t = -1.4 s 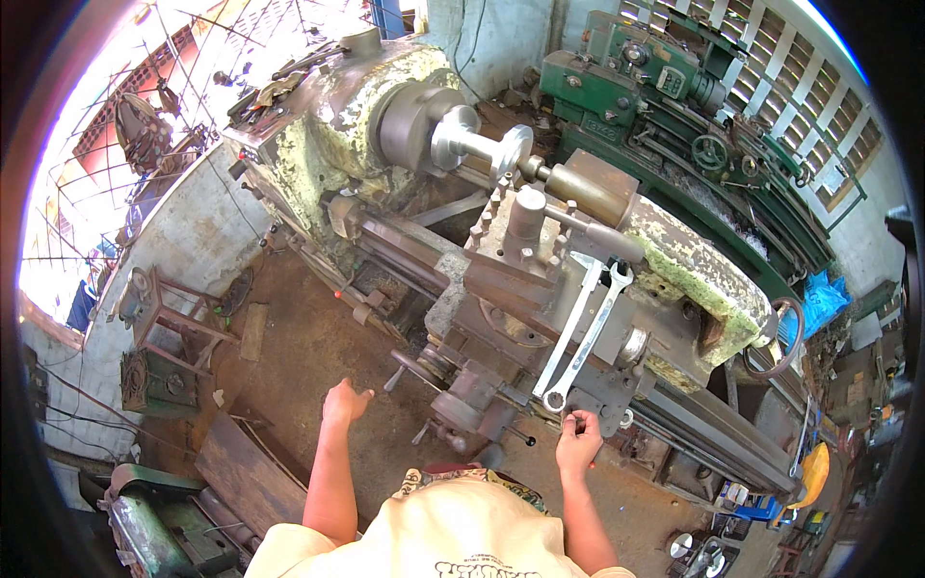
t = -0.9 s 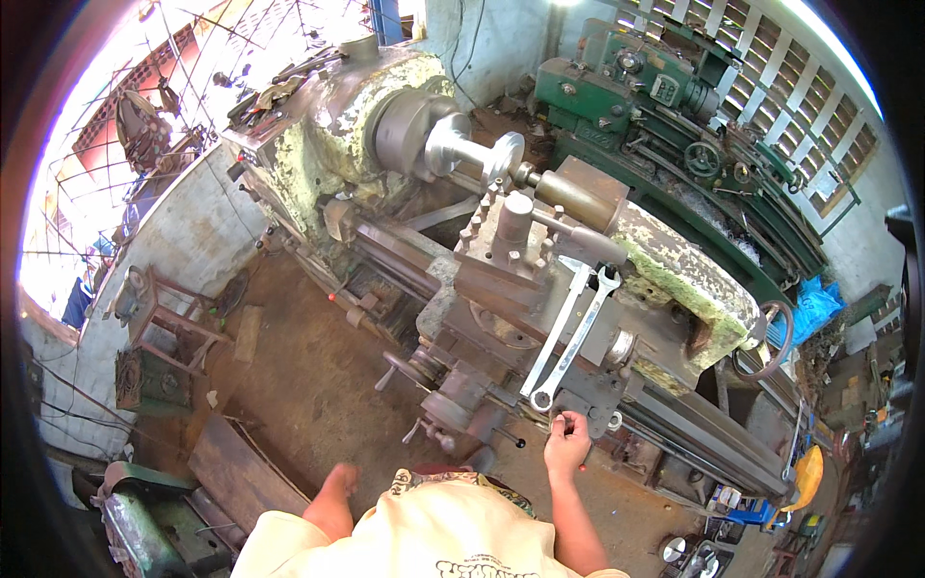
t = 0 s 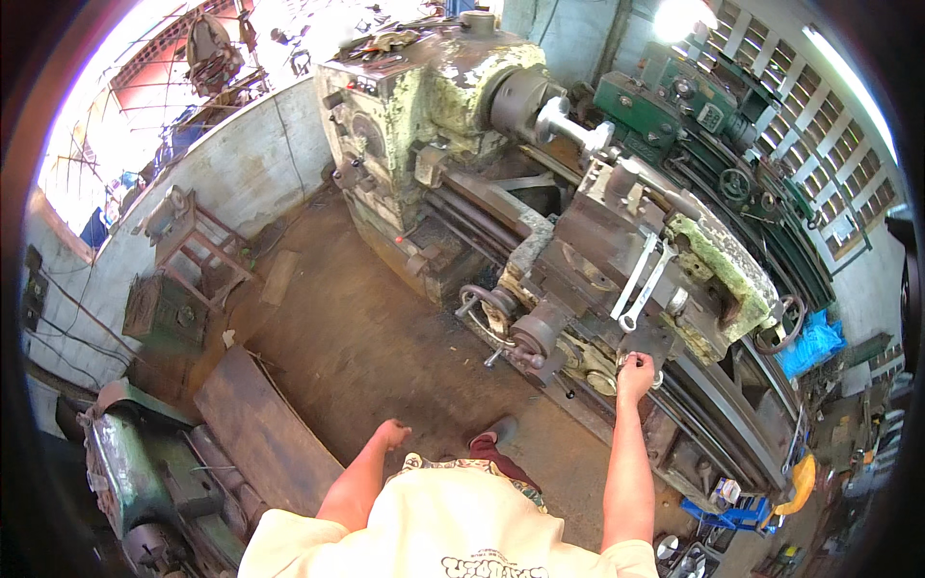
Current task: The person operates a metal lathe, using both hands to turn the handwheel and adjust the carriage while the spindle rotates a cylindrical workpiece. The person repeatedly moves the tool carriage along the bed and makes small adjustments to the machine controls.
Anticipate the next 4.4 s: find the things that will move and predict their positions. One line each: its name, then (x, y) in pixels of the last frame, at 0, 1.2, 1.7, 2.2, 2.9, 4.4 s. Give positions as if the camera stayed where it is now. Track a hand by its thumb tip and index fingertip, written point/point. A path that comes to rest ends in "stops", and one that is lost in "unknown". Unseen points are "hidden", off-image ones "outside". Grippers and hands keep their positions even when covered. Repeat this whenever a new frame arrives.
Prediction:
short control lever with ribbed knob: (634, 361) (631, 367) (627, 366) (627, 366) (629, 366) (616, 380)
left hand: (410, 431)/(406, 432) (403, 411)/(397, 414) (468, 425)/(453, 417) (533, 389)/(530, 365) (519, 387)/(518, 371) (550, 332)/(546, 317)
right hand: (635, 353)/(635, 357) (632, 358)/(633, 360) (629, 361)/(630, 361) (630, 360)/(630, 361) (632, 359)/(631, 361) (628, 376)/(625, 374)

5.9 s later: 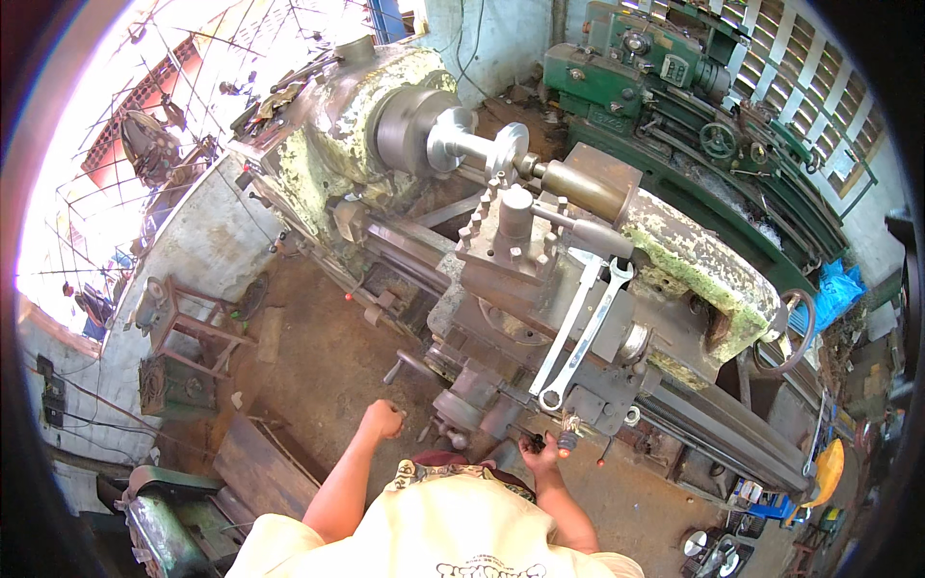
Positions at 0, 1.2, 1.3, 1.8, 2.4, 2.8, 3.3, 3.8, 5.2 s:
cross-slide crank with dial: (452, 422) (452, 422) (452, 422) (452, 422) (452, 422) (452, 422) (452, 422) (471, 427) (472, 428)
short control lever with ribbed knob: (568, 436) (568, 436) (568, 436) (590, 424) (592, 425) (593, 425) (578, 443) stops
left hand: (400, 410)/(398, 414) (431, 361)/(396, 355) (429, 359)/(394, 353) (429, 359)/(396, 354) (430, 358)/(397, 354) (431, 359)/(402, 354) (425, 355)/(412, 369) (479, 422)/(481, 419) (436, 359)/(422, 361)
right hand: (548, 432)/(536, 434) (605, 451)/(602, 452) (615, 451)/(612, 452) (593, 412)/(594, 413) (594, 414)/(596, 414) (593, 414)/(595, 413) (566, 439)/(567, 440) (469, 421)/(492, 418) (555, 438)/(553, 439)

